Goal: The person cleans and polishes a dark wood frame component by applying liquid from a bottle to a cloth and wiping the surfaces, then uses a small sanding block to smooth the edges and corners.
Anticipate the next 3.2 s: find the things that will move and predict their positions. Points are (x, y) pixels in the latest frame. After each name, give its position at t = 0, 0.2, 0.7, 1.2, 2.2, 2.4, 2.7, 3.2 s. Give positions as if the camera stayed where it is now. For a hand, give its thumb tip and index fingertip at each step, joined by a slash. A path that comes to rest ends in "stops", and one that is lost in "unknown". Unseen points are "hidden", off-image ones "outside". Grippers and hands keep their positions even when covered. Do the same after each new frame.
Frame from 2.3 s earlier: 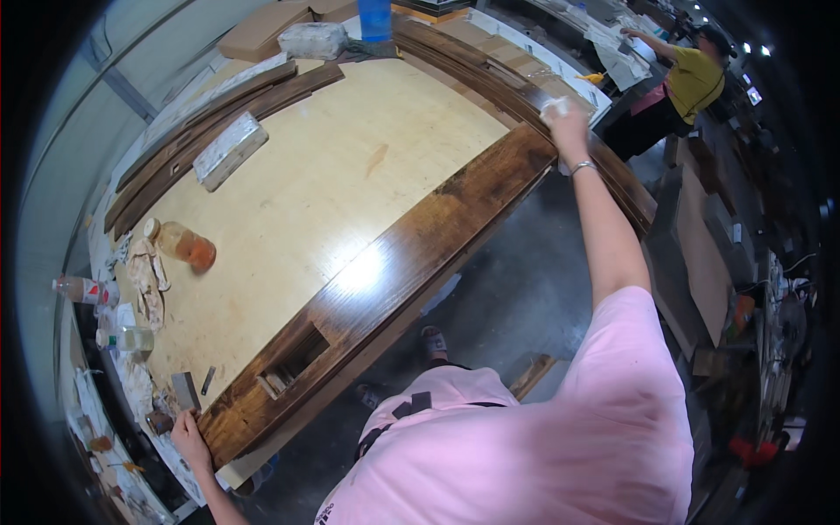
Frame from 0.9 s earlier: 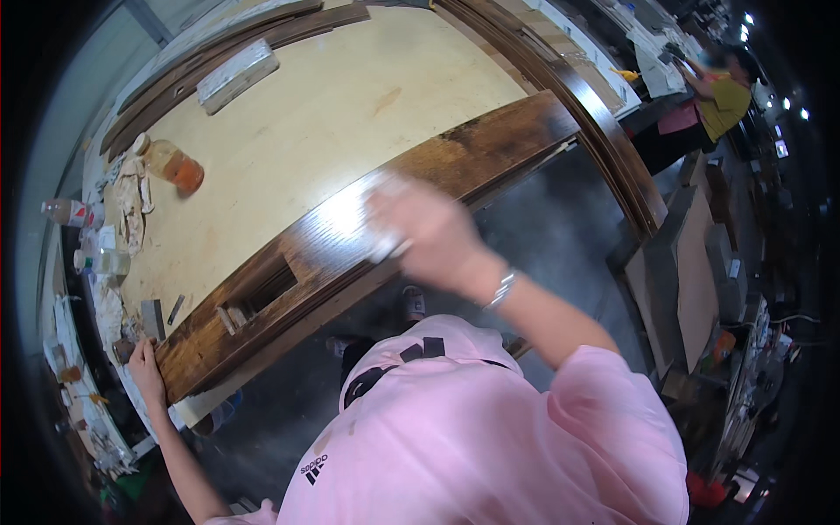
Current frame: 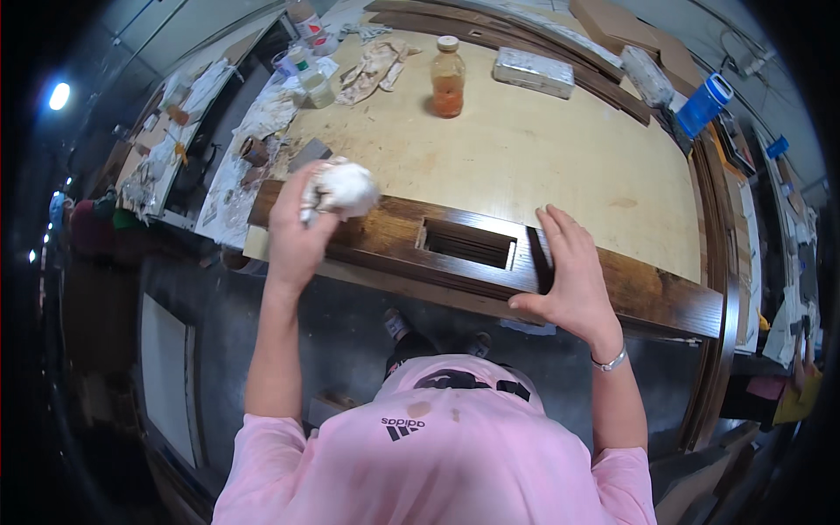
crumpled white cloth: (341, 189) (398, 208) (442, 247) (341, 207) (360, 228) (345, 225) (335, 246) (546, 243)
dark wood plank with rectangular slot: (512, 252) (512, 252) (512, 252) (512, 252) (521, 257) (522, 277) (571, 290) (721, 279)
left hand: (343, 209)/(333, 164) (403, 226)/(398, 194) (417, 258)/(422, 228) (330, 212)/(324, 188) (343, 232)/(349, 210) (336, 225)/(338, 206) (314, 237)/(324, 205) (541, 231)/(536, 230)
right hand: (517, 292)/(549, 211) (511, 295)/(528, 220) (516, 290)/(527, 222) (517, 288)/(531, 219) (514, 299)/(537, 244) (515, 310)/(539, 263) (617, 334)/(627, 325) (743, 284)/(750, 285)

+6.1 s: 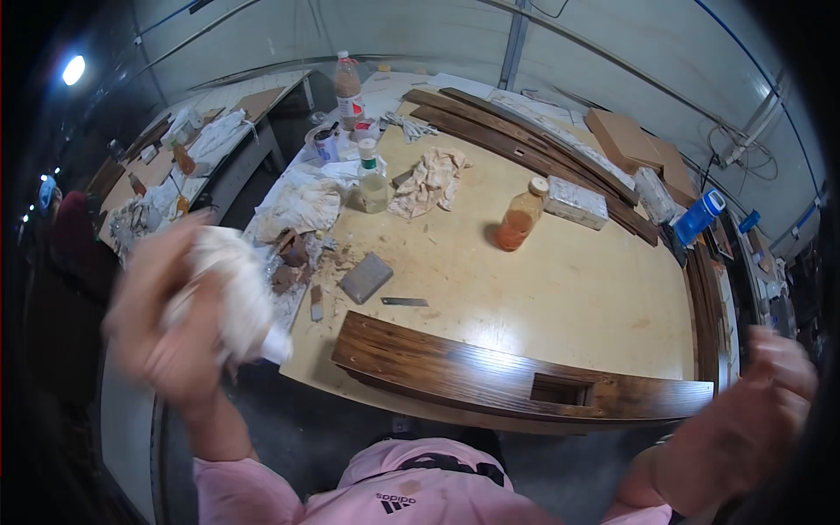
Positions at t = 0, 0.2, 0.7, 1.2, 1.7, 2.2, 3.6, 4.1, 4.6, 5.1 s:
crumpled white cloth: (234, 295) (278, 340) (297, 371) (401, 454) (407, 453) (409, 451) (401, 441) (419, 418) (411, 353) (409, 362)
small gray sanding block: (316, 303) (316, 303) (301, 307) (489, 316) (368, 303) (376, 290) (473, 334) (536, 340) (587, 359) (619, 369)
left hand: (234, 281)/(208, 242) (295, 305)/(287, 296) (301, 334)/(296, 322) (428, 437)/(428, 399) (434, 433)/(439, 392) (431, 430)/(438, 393) (414, 424)/(425, 392) (440, 418)/(466, 366) (462, 405)/(494, 351) (450, 407)/(471, 349)
right hand: (714, 451)/(759, 387) (504, 411)/(504, 396) (408, 394)/(410, 382) (468, 328)/(464, 305) (369, 321)/(358, 311) (369, 297)/(370, 289) (473, 342)/(485, 343) (544, 344)/(553, 348) (598, 364)/(603, 367) (634, 371)/(637, 369)

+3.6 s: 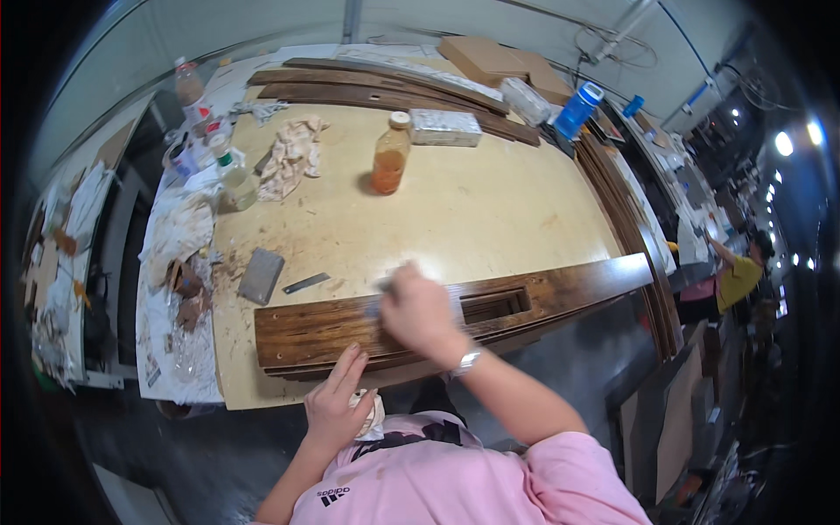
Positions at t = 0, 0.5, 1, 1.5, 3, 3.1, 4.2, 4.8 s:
crumpled white cloth: (369, 416) (372, 386) (335, 326) (336, 335) (327, 330) (327, 329) (338, 329) (334, 328)
small gray sanding block: (387, 285) (452, 268) (510, 269) (545, 268) (647, 285) (644, 285) (570, 315) (649, 290)
left hand: (372, 394)/(366, 359) (392, 378)/(392, 317) (408, 356)/(414, 293) (397, 364)/(392, 299) (394, 363)/(366, 295) (394, 362)/(366, 294) (401, 359)/(377, 294) (398, 359)/(381, 294)
right hand: (390, 292)/(402, 289) (461, 268)/(471, 269) (521, 269)/(527, 271) (560, 265)/(562, 263) (648, 290)/(651, 283) (646, 288)/(651, 279) (576, 322)/(582, 311) (649, 291)/(653, 285)

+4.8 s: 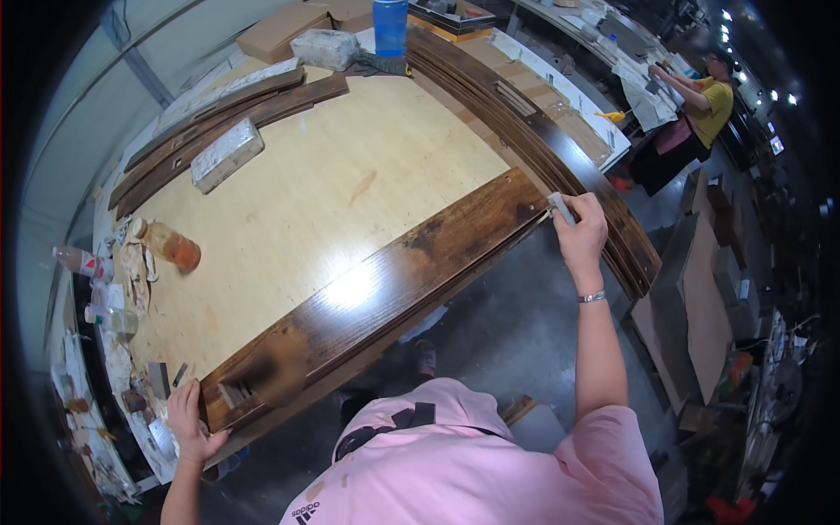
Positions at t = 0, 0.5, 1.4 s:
small gray sanding block: (562, 209) (401, 318) hidden
left hand: (229, 431)/(194, 385) (236, 427)/(200, 383) (174, 407)/(177, 403)
right hand: (556, 213)/(560, 202) (407, 324)/(400, 308) (188, 464)/(180, 458)

